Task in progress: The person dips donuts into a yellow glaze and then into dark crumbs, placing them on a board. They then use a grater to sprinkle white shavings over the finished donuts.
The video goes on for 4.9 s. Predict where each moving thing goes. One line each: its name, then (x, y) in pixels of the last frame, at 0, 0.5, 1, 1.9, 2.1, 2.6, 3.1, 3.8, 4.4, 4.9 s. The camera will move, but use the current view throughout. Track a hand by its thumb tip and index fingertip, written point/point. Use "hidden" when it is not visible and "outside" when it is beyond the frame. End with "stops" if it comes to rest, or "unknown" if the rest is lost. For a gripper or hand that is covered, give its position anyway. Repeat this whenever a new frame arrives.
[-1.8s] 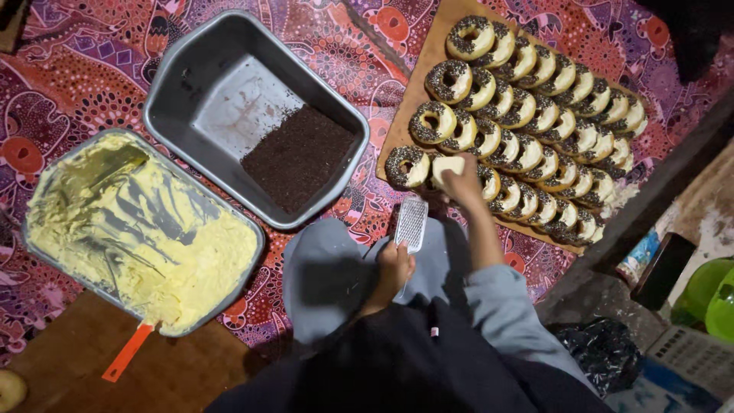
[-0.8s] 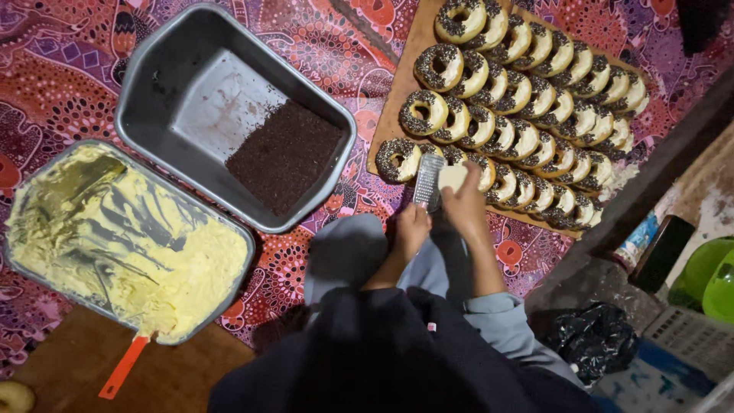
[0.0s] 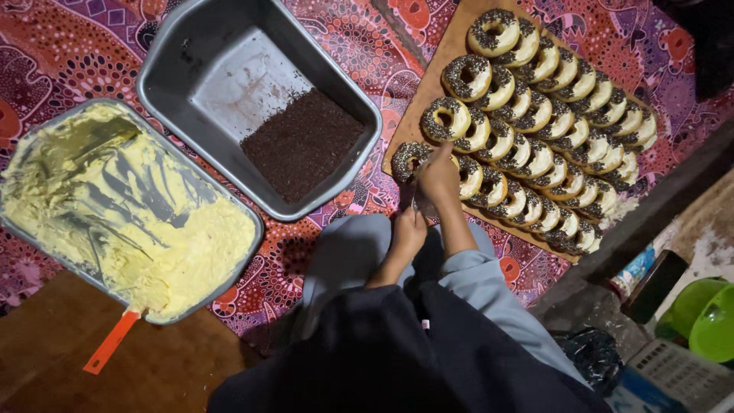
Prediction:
small metal hand grater: (416, 197) (444, 187) (428, 217) (450, 227) (473, 233) (473, 208) (487, 221) (501, 240) (501, 247) (513, 235)
pale block of cheese: (448, 168) (468, 176) (468, 176) (469, 175) (511, 200) (493, 186) (518, 213) (547, 225) stops
left hand: (420, 212)/(418, 218) (438, 211)/(438, 221) (433, 232)/(432, 246) (453, 243)/(450, 256) (465, 254)/(463, 267) (472, 233)/(470, 242) (480, 242)/(478, 254) (489, 259)/(485, 264) (499, 269)/(491, 273) (513, 253)/(511, 263)
right hand: (427, 159)/(444, 144) (465, 184)/(483, 161) (447, 166)/(459, 154) (474, 186)/(490, 165) (503, 204)/(513, 186) (493, 190)/(507, 174) (517, 218)/(528, 203) (541, 224)/(549, 209) (533, 216)/(546, 200) (545, 235)/(556, 219)

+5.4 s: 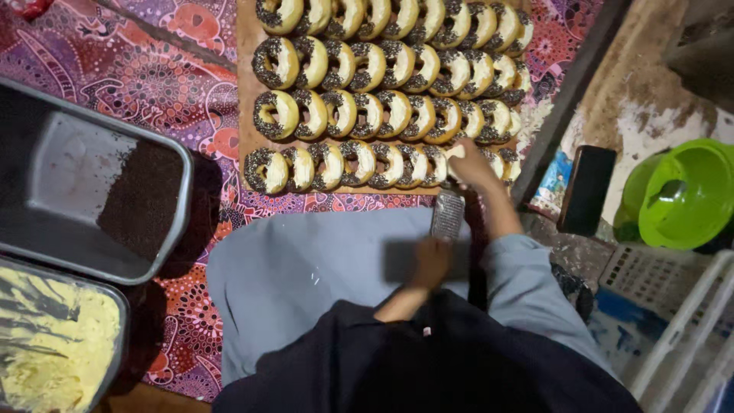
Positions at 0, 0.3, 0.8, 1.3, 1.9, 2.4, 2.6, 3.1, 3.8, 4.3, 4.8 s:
small metal hand grater: (447, 217) (454, 189) (454, 193) (467, 190) (472, 196) (460, 262) (440, 251) (315, 203) (281, 121) (295, 157) (280, 139)
pale block of cheese: (455, 156) (472, 167) (483, 170) (494, 173) (486, 171) (518, 184) (514, 203) (451, 213) (265, 99) (286, 94) hidden
left hand: (449, 243)/(445, 245) (455, 212)/(454, 224) (457, 211)/(454, 220) (468, 217)/(467, 225) (474, 217)/(471, 225) (450, 284)/(453, 289) (427, 270)/(431, 284) (317, 228)/(329, 239) (288, 153)/(293, 160) (294, 182)/(298, 191) (290, 158)/(294, 173)
right hand: (454, 161)/(458, 143) (470, 175)/(475, 155) (457, 163)/(464, 148) (490, 179)/(503, 154) (486, 179)/(494, 158) (518, 181)/(530, 165) (527, 202)/(526, 183) (449, 214)/(464, 191) (265, 110)/(268, 88) (284, 95)/(293, 75) (263, 101)/(265, 87)

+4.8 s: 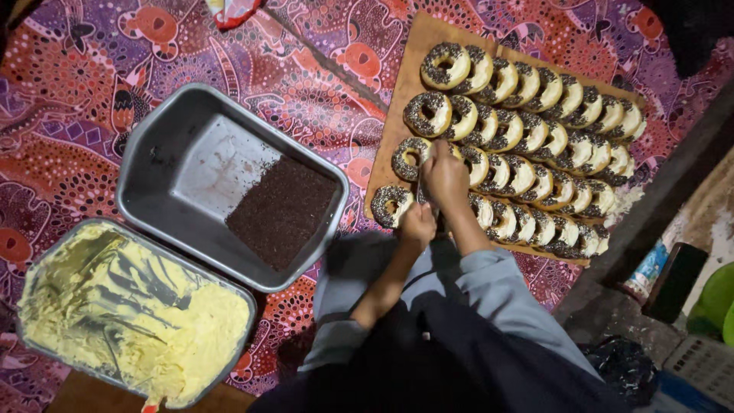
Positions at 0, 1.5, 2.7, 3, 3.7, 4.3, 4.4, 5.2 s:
small metal hand grater: (422, 187) (474, 181) (501, 231) (511, 202) (540, 221) (536, 240) (547, 235) (567, 231)
pale block of cheese: hidden (487, 170) (517, 171) (546, 190) (587, 195) (557, 186) (578, 192) (613, 207)
left hand: (428, 207)/(427, 220) (472, 206)/(471, 217) (496, 254)/(495, 265) (508, 225)/(507, 238) (534, 247)/(529, 252) (534, 264)/(536, 271) (544, 261)/(542, 267) (565, 256)/(556, 258)
right hand: (431, 158)/(435, 146) (494, 177)/(500, 161) (525, 172)/(530, 156) (544, 191)/(553, 171) (583, 192)/(589, 175) (561, 185)/(566, 170) (576, 190)/(582, 176) (610, 204)/(613, 191)

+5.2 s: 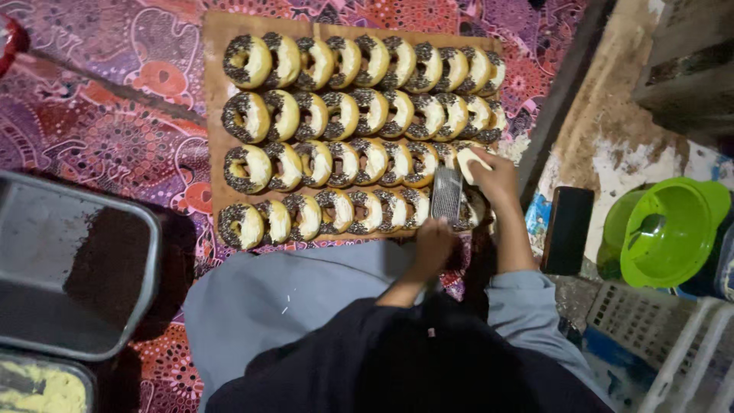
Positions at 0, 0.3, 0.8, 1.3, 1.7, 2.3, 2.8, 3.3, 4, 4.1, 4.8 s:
small metal hand grater: (446, 195) (440, 179) (468, 190) (472, 200) (482, 181) (343, 233) (260, 137) (267, 154) (294, 140) (303, 161) (328, 146)
pale block of cheese: (471, 163) (446, 160) (495, 167) (476, 149) (516, 154) (418, 200) (260, 127) (274, 118) (290, 108) (293, 106) (325, 110)
left hand: (449, 221)/(444, 224) (447, 201)/(446, 213) (469, 216)/(467, 227) (469, 222)/(467, 228) (481, 207)/(480, 217) (342, 260)/(350, 272) (268, 162)/(277, 173) (279, 175)/(286, 188) (307, 164)/(313, 179) (307, 187)/(309, 192) (336, 169)/(339, 181)
right hand: (467, 161)/(469, 146) (450, 165)/(451, 148) (491, 166)/(495, 151) (482, 154)/(482, 140) (518, 156)/(524, 140) (421, 199)/(422, 182) (260, 136)/(262, 113) (256, 110)/(259, 104) (289, 111)/(290, 108) (297, 106)/(297, 99) (319, 105)/(320, 100)

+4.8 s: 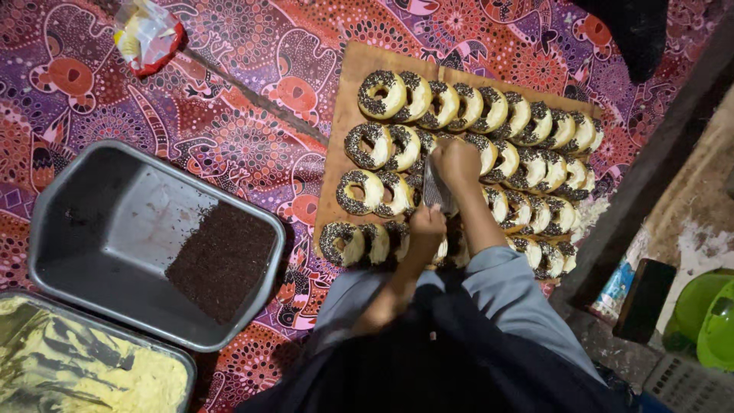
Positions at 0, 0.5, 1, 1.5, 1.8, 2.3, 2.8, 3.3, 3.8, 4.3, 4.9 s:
small metal hand grater: (434, 186) (460, 163) (473, 199) (476, 179) (476, 175) (495, 188) (507, 203) (521, 182) (521, 250) (443, 286) (388, 280)
pale block of cheese: (446, 156) (469, 164) (490, 159) (505, 167) (485, 157) (525, 176) (507, 160) (536, 178) (547, 170) (585, 231) (575, 217)
left hand: (438, 210)/(437, 220) (461, 190)/(461, 205) (475, 225)/(472, 230) (476, 202)/(475, 210) (479, 201)/(477, 211) (495, 210)/(491, 218) (507, 235)/(502, 237) (522, 206)/(519, 221) (513, 279)/(515, 289) (440, 318)/(437, 332) (394, 307)/(395, 320)
right hand: (439, 149)/(440, 144) (473, 160)/(474, 150) (487, 157)/(491, 145) (502, 168)/(507, 154) (487, 159)/(489, 155) (521, 171)/(525, 160) (512, 160)/(513, 152) (538, 177)/(542, 171) (550, 164)/(552, 157) (587, 233)/(582, 226) (569, 215)/(579, 221)

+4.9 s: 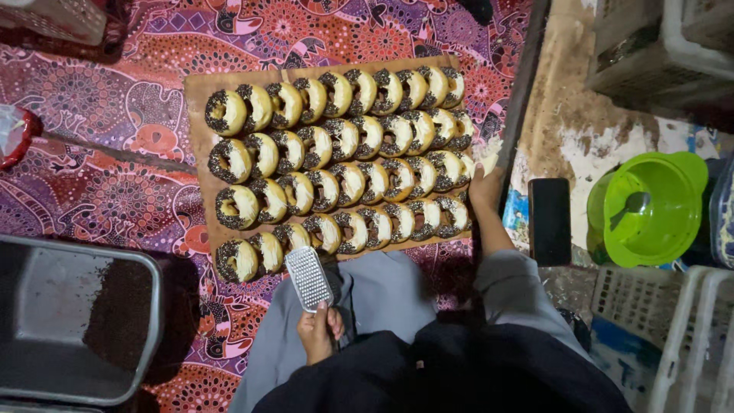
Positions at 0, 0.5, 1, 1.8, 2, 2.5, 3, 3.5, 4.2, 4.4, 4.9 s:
small metal hand grater: (309, 279) (308, 279) (312, 280) (403, 245) (468, 218) (454, 192) (457, 202) (440, 239) (413, 162) (415, 166) (434, 163)
pale block of cheese: (487, 164) (491, 170) (488, 172) (489, 182) (503, 186) (463, 183) (453, 174) (475, 176) (417, 140) (415, 138) (450, 148)
left hand: (321, 303)/(326, 314) (322, 301)/(327, 313) (325, 304)/(330, 320) (403, 274)/(410, 285) (463, 240)/(462, 250) (463, 209)/(461, 220) (464, 218)/(456, 222) (440, 262)/(446, 274) (421, 177)/(420, 190) (423, 183)/(422, 189) (437, 183)/(434, 191)
right hand: (480, 164)/(494, 167) (484, 167)/(500, 172) (485, 170)/(500, 173) (489, 180)/(493, 178) (498, 192)/(505, 181) (461, 186)/(461, 175) (453, 177)/(454, 171) (472, 174)/(470, 169) (416, 143)/(417, 131) (414, 139)/(416, 133) (445, 142)/(447, 134)

